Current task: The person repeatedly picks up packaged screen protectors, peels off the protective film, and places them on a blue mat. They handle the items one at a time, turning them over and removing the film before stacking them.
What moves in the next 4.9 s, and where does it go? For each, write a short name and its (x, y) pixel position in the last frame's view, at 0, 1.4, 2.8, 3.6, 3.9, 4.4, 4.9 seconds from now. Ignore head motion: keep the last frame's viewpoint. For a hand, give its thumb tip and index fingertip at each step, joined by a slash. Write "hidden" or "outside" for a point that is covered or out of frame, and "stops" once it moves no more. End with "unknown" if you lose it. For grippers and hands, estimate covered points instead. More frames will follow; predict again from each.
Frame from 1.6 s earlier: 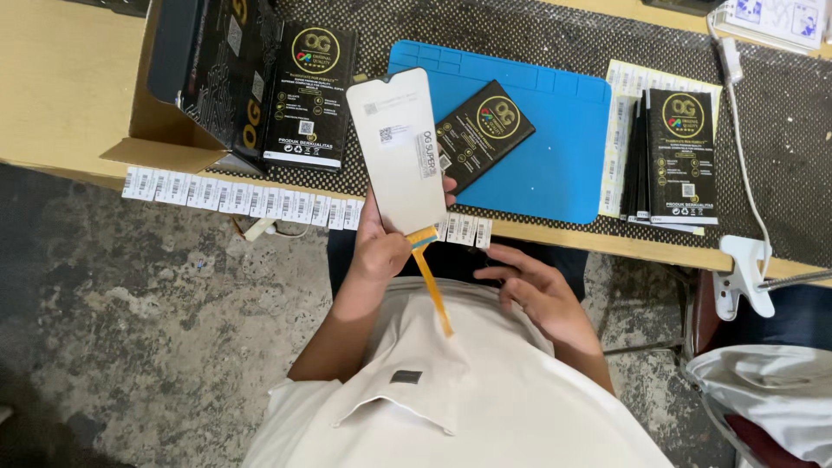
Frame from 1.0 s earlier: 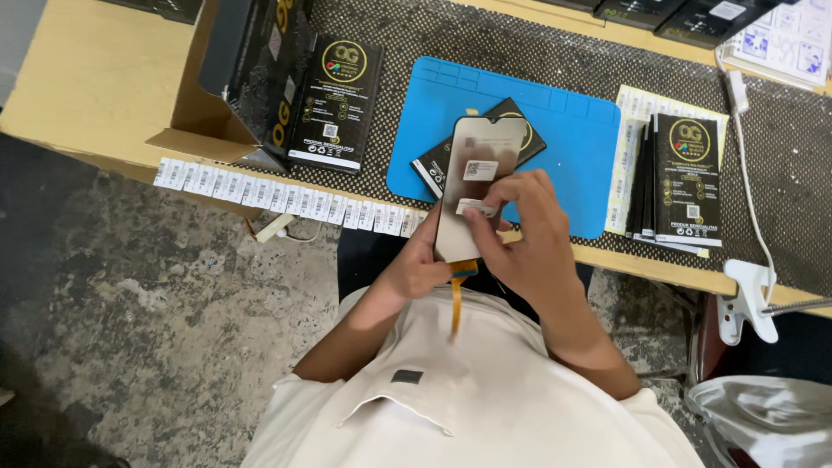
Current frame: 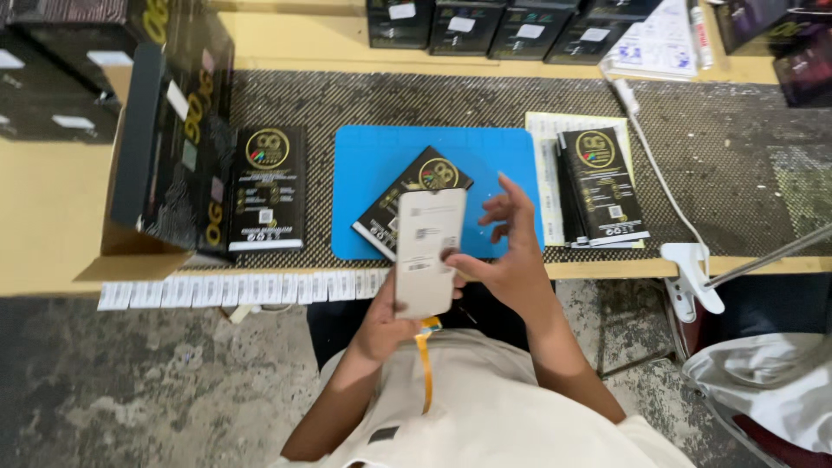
phone screen with orange flex cable: (428, 252) (572, 222) hidden hidden hidden hidden hidden
black OG packaging sleeve: (408, 202) (428, 224) (478, 226) (602, 188) stops
black OG packaging sleeve: (266, 186) (266, 186) (266, 186) (295, 195) (297, 194) (330, 201) (424, 244)
left hand: (432, 329)/(422, 246) (441, 263)/(423, 191) (490, 267)/(448, 188) (325, 231)/(287, 198) (327, 228)/(293, 203) (342, 242)/(316, 218) (422, 283)/(419, 251)
right hand: (451, 258)/(510, 180) (545, 241)/(557, 240) (469, 272)/(466, 241) (609, 199)/(635, 178) (572, 216)/(628, 171) (580, 216)/(633, 174) (511, 243)/(506, 254)

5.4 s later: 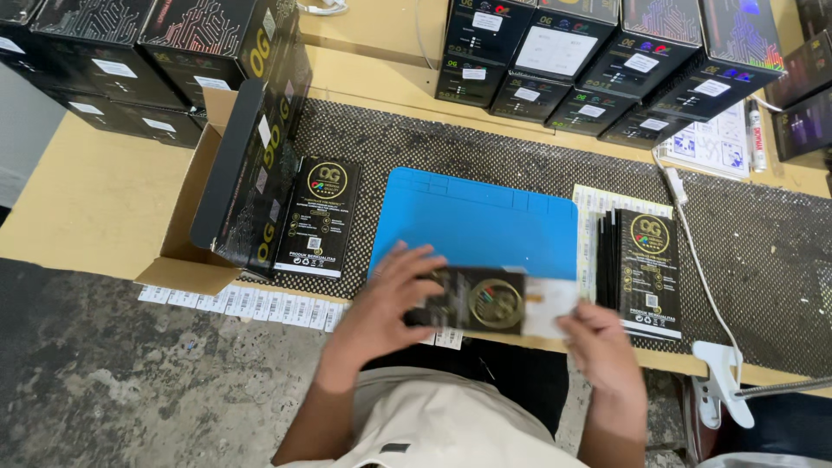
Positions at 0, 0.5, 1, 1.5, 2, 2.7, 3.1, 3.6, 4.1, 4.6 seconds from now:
black OG packaging sleeve: (463, 299) (424, 220) (431, 239) stops
phone screen with orange flex cable: (546, 307) (581, 273) (556, 285) (513, 186) (511, 186) (507, 185) (477, 171) (474, 176) (525, 212) (524, 208)
left hand: (444, 327)/(445, 292) (472, 303)/(444, 242) (458, 306)/(504, 277) (483, 293)/(482, 180) (501, 294)/(487, 183) (483, 303)/(480, 178) (470, 280)/(457, 168) (487, 285)/(456, 175) (503, 330)/(499, 203) (519, 316)/(496, 207)
right hand: (559, 321)/(575, 339) (643, 286)/(637, 263) (608, 254)/(591, 232) (578, 247)/(552, 251) (493, 284)/(504, 313) (507, 288)/(512, 313) (469, 346)/(459, 336) (511, 392)/(527, 357) (524, 371)/(542, 332) (525, 370)/(545, 329)

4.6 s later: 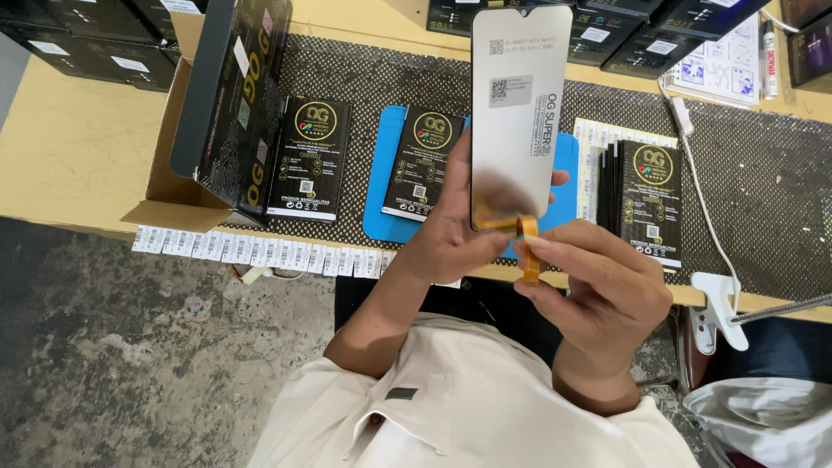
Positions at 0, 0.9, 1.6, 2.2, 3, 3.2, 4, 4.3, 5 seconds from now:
phone screen with orange flex cable: (517, 117) (521, 121) (539, 244) (519, 198) (520, 215) (512, 229) (500, 236) (525, 213) (499, 187)
left hand: (513, 234)/(488, 123) (492, 200)/(496, 120) (502, 300)/(530, 224) (490, 261)/(490, 184) (523, 296)/(540, 282) (529, 317)/(536, 312) (481, 248)/(503, 210) (481, 273)/(505, 275) (461, 247)/(453, 224)
right hand: (520, 286)/(539, 245) (521, 223)/(539, 190) (574, 232)/(562, 159) (558, 188)/(592, 134) (535, 185)/(502, 146) (514, 206)/(492, 152) (501, 228)/(513, 169) (531, 194)/(544, 162) (576, 160)/(575, 154)

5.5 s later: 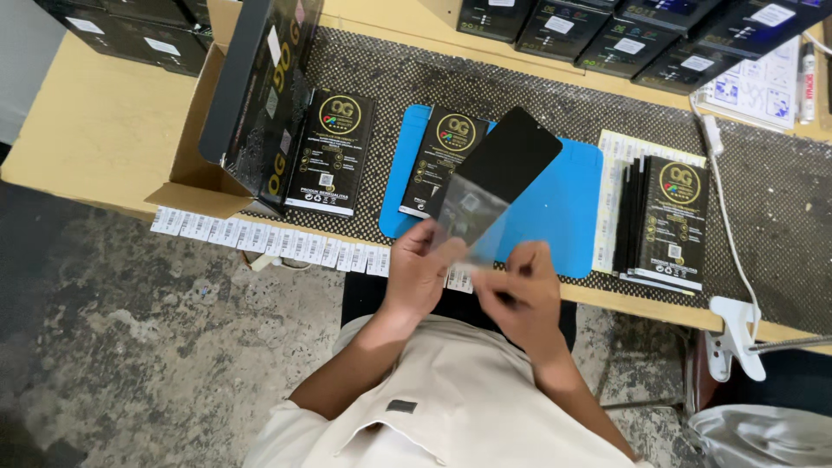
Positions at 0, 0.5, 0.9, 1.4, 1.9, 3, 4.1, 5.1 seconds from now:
phone screen with orange flex cable: (495, 177) (502, 194) (509, 237) (499, 242) (497, 250) (488, 257) (498, 259) (522, 201)
clear printed protective film: (468, 234) (512, 292) (509, 306) (491, 300) (497, 250) (488, 250) (508, 261) (522, 201)
left hand: (465, 245)/(454, 234) (449, 261)/(446, 228) (441, 277)/(447, 246) (431, 264)/(437, 229) (427, 265)/(435, 232) (421, 235)/(426, 234) (440, 241)/(446, 242) (459, 247)/(458, 225)
right hand: (479, 276)/(470, 275) (603, 287)/(601, 295) (603, 306)/(592, 302) (575, 312)/(574, 305) (582, 265)/(590, 245) (563, 248)/(561, 248) (611, 302)/(613, 294) (599, 228)/(588, 196)

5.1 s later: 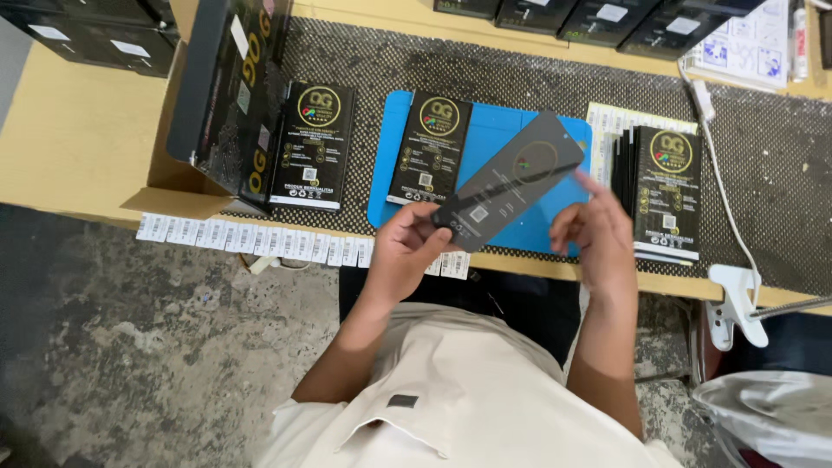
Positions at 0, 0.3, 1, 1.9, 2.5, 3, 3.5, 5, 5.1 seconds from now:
phone screen with orange flex cable: (508, 181) (525, 194) (535, 208) (511, 180) (515, 184) (463, 183) (372, 166) (476, 211) (474, 211)
clear printed protective film: (508, 181) (525, 194) (535, 208) (511, 180) (515, 184) hidden hidden hidden hidden
small white barcode sticker: (462, 265) (462, 265) (462, 265) (462, 265) (462, 265) (462, 265) (462, 265) (461, 228) (461, 227)
left hand: (448, 233)/(445, 210) (473, 240)/(477, 215) (474, 225)/(481, 209) (482, 238)/(490, 212) (480, 239)/(484, 215) (459, 239)/(465, 193) (395, 255)/(383, 179) (453, 290)/(468, 223) (454, 289)/(469, 213)
right hand: (589, 204)/(577, 172) (522, 226)/(518, 198) (545, 212)/(544, 196) (512, 219)/(501, 206) (511, 230)/(507, 206) (458, 270)/(469, 221) (486, 301)/(471, 275) (454, 228)/(470, 228) (453, 223)/(468, 225)

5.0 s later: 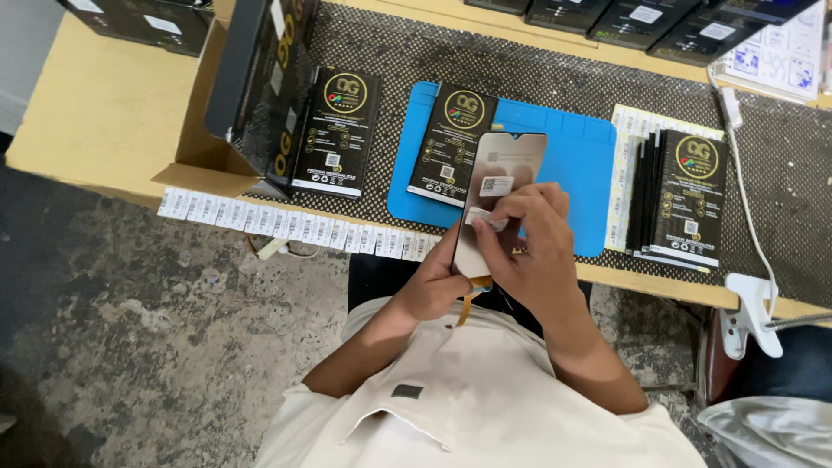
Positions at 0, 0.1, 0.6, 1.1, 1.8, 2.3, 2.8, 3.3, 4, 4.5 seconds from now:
black OG packaging sleeve: (454, 143) (454, 143) (454, 143) (454, 143) (454, 143) (477, 179) (481, 186) (504, 181) (728, 204) (695, 196)
phone screen with orange flex cable: (497, 204) (495, 204) (513, 212) (509, 165) (571, 203) (584, 203) (658, 159) (566, 167) hidden hidden
black OG packaging sleeve: (337, 131) (337, 131) (337, 131) (337, 131) (337, 131) (337, 131) (337, 131) (337, 131) (337, 131) (358, 136)
clear printed protective film: hidden hidden hidden hidden (571, 203) (584, 203) (658, 159) (566, 167) hidden hidden
left hand: (468, 282)/(488, 216) (469, 281)/(490, 205) (476, 290)/(500, 225) (492, 219)/(503, 164) (501, 197)/(495, 131) (490, 226)/(484, 158) (482, 215)/(476, 153) (504, 220)/(492, 136) (402, 188)/(382, 144) (394, 176)/(358, 144)
right hand: (477, 218)/(494, 219) (477, 213)/(492, 215) (479, 213)/(578, 160) (522, 272)/(554, 205) (570, 231)/(569, 225) (583, 232)/(587, 210) (645, 196)/(662, 159) (568, 207)/(571, 170) (753, 225)/(792, 181) (695, 204)/(738, 180)

